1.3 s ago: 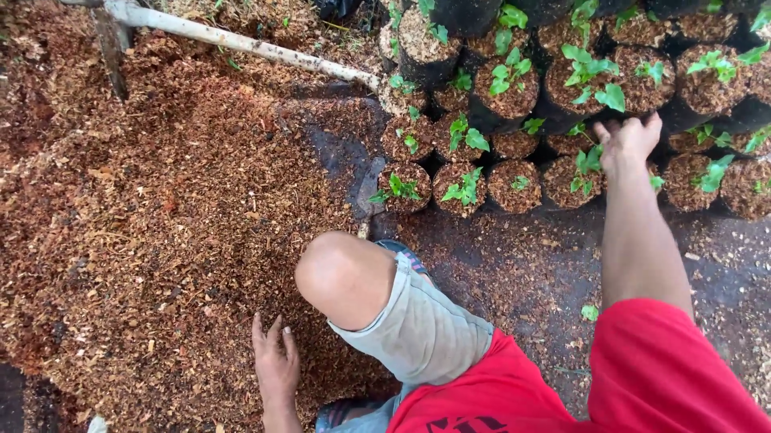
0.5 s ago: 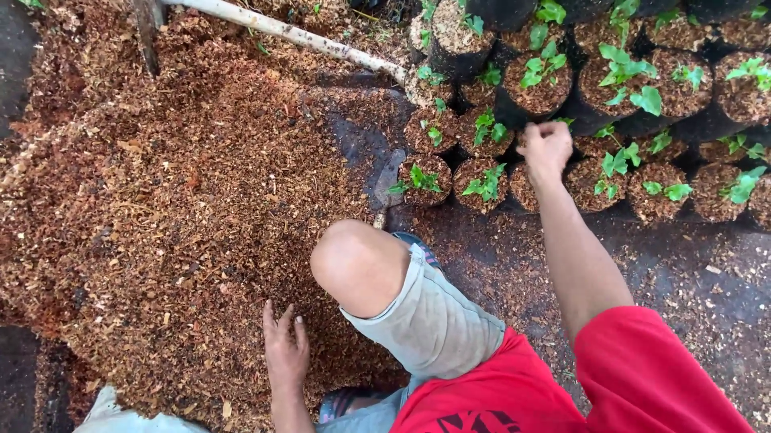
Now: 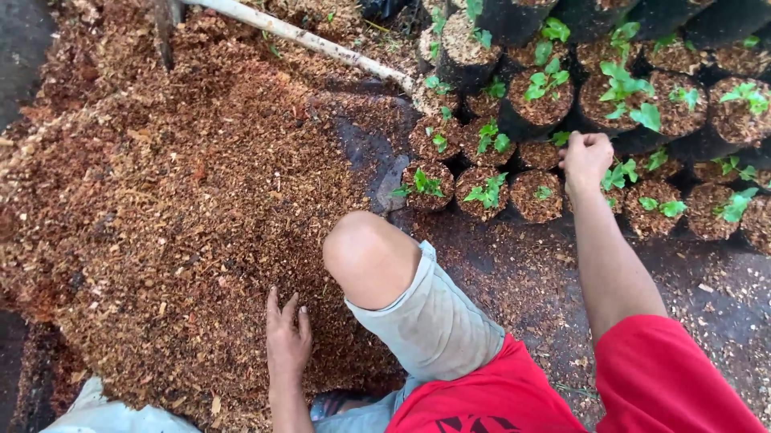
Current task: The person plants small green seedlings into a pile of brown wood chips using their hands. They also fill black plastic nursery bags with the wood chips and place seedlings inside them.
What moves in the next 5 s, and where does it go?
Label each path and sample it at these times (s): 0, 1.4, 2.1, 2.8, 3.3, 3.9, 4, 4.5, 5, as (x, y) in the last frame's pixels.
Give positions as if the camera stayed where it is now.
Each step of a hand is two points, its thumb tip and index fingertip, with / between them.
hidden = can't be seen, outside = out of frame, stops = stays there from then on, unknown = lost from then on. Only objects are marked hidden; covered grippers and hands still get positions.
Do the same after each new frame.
black plastic nursery bag: hidden hidden hidden outside outside (182, 365) (193, 360) (282, 392) (315, 398)
left hand: (303, 312)/(296, 297) (208, 404)/(212, 395) outside outside outside (182, 393)/(186, 391) (194, 382)/(198, 381) (231, 368)/(246, 356) (269, 384)/(277, 385)
right hand: (578, 134)/(578, 140) (345, 158)/(333, 152) (332, 190)/(323, 178) (337, 183)/(318, 170) (252, 249)/(231, 235) (216, 367)/(180, 385) (199, 377)/(189, 380) (287, 362)/(277, 357) (322, 378)/(314, 374)

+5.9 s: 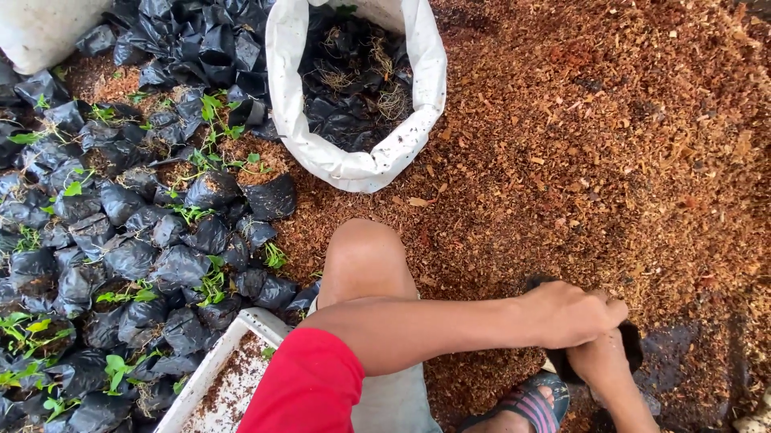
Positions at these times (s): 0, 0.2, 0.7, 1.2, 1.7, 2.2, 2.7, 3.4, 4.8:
black plastic nursery bag: (584, 337) (587, 330) (580, 307) (512, 234) (516, 228) (522, 222) (522, 226) (516, 217) (519, 205)
left hand: (594, 321)/(605, 320) (585, 311)/(600, 312) (591, 304)/(615, 303) (525, 235)/(533, 227) (495, 225)/(513, 203) (499, 219)/(510, 198) (494, 227)/(510, 204) (486, 223)/(501, 196) (494, 201)/(497, 185)
right hand: (577, 349)/(576, 352) (563, 362)/(559, 361) (558, 358)/(548, 348) (659, 237)/(655, 223) (575, 235)/(580, 213) (676, 154)/(689, 139) (730, 172)/(740, 168) (676, 128)/(662, 127) (560, 157)/(551, 138)

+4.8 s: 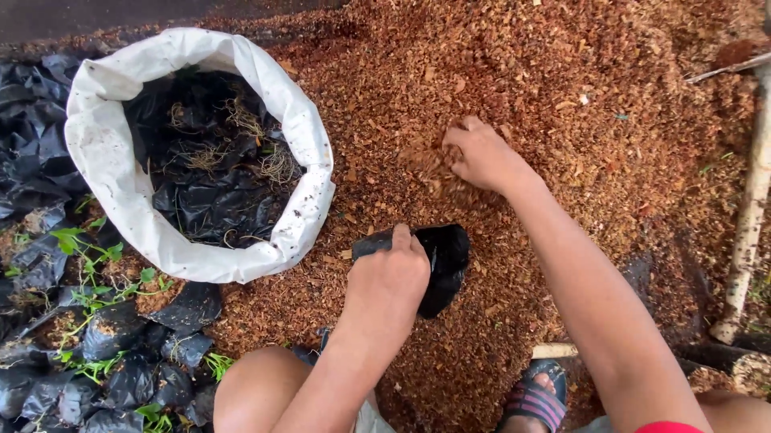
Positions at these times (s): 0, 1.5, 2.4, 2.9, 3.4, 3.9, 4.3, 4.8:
black plastic nursery bag: (428, 262) (418, 259) (459, 264) (470, 272) stops
left hand: (400, 266)/(398, 246) (377, 254)/(390, 231) (419, 265)/(428, 222) (436, 266)/(447, 236) (427, 274)/(437, 244) stops
right hand: (463, 166)/(448, 146) (501, 189)/(524, 176) (521, 280)/(529, 254) (477, 242)/(461, 243) (584, 232)/(575, 222) (573, 261)/(586, 263) (516, 251)/(535, 227) (560, 233)/(569, 236)

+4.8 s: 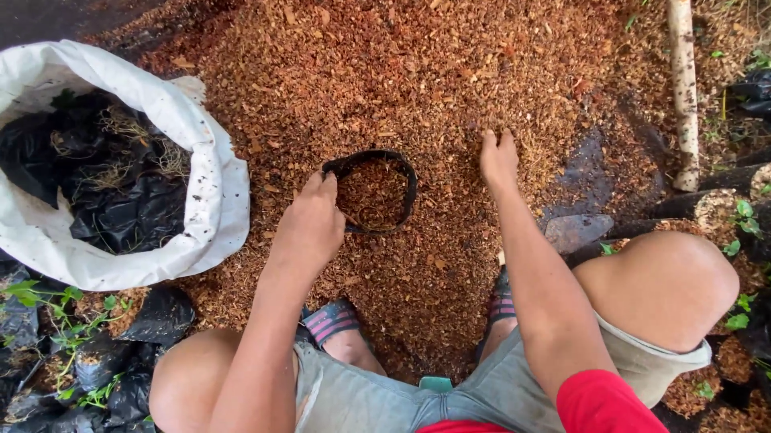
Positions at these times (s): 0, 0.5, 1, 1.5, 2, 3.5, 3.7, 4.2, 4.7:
black plastic nursery bag: (372, 192) (375, 189) (374, 191) (377, 187) (386, 174) (369, 186) (372, 206) (376, 203) (377, 193)
left hand: (328, 212)/(331, 175) (333, 218)/(336, 179) (335, 221)/(342, 180) (342, 209)/(340, 173) (350, 205)/(346, 167) (328, 218)/(302, 181) (342, 230)/(318, 196) (334, 218)/(314, 189) (356, 237)/(343, 221)
right hand: (486, 130)/(503, 131) (419, 173)/(413, 126) (420, 224)/(423, 180) (436, 175)/(437, 138) (388, 190)/(365, 179) (416, 160)/(420, 166) (410, 181)/(421, 173) (419, 185)/(422, 132) (418, 231)/(417, 203)

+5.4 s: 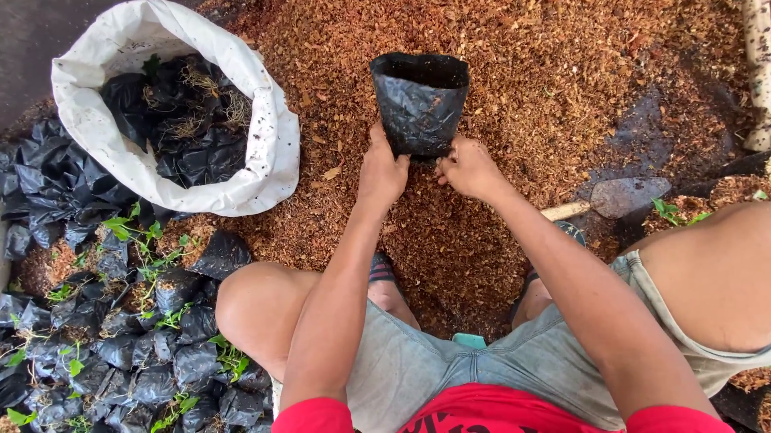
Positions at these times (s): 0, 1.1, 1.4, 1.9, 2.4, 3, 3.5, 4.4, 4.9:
black plastic nursery bag: (419, 105) (427, 121) (431, 153) (434, 134) (434, 126) (426, 139) (423, 129) (429, 154) (430, 166)
left hand: (401, 155)/(380, 125) (395, 170)/(379, 131) (371, 150)/(364, 132) (383, 149)/(362, 109) (389, 144)/(365, 98) (415, 181)/(423, 170) (422, 173)/(432, 171) (382, 135)/(392, 136) (405, 212)/(398, 196)
right hand: (446, 164)/(444, 158) (446, 177)/(456, 164) (486, 129)/(478, 131) (485, 105)/(491, 68) (428, 149)/(436, 164) (414, 136)/(435, 157) (406, 137)/(426, 145) (460, 140)/(479, 150) (457, 181)/(459, 155)

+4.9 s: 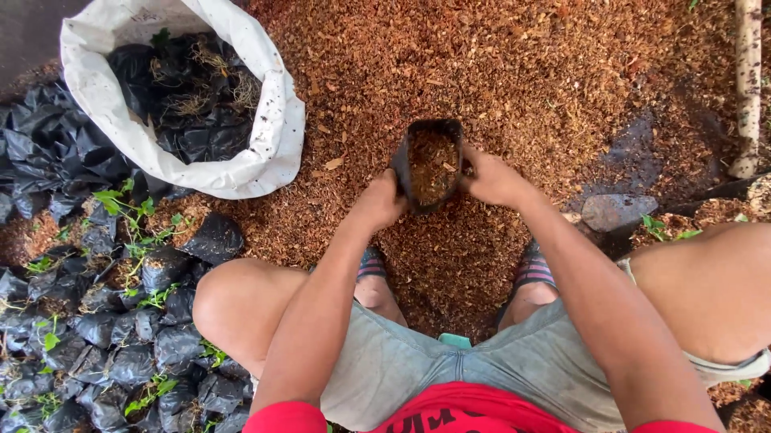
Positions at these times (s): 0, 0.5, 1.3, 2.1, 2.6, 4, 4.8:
black plastic nursery bag: (430, 164) (412, 112) (418, 113) (416, 140) (410, 156) (374, 123) (411, 145)
left hand: (402, 209)/(395, 192) (409, 165)/(378, 135) (405, 167)/(382, 136) (389, 186)/(384, 171) (370, 139)/(358, 152) (330, 94)/(334, 117) (379, 145)/(376, 156)
right hand: (457, 181)/(460, 155) (437, 162)/(442, 132) (420, 172)/(444, 133) (462, 157)/(460, 137) (455, 115)/(448, 132) (426, 178)/(429, 140) (441, 147)/(448, 157)

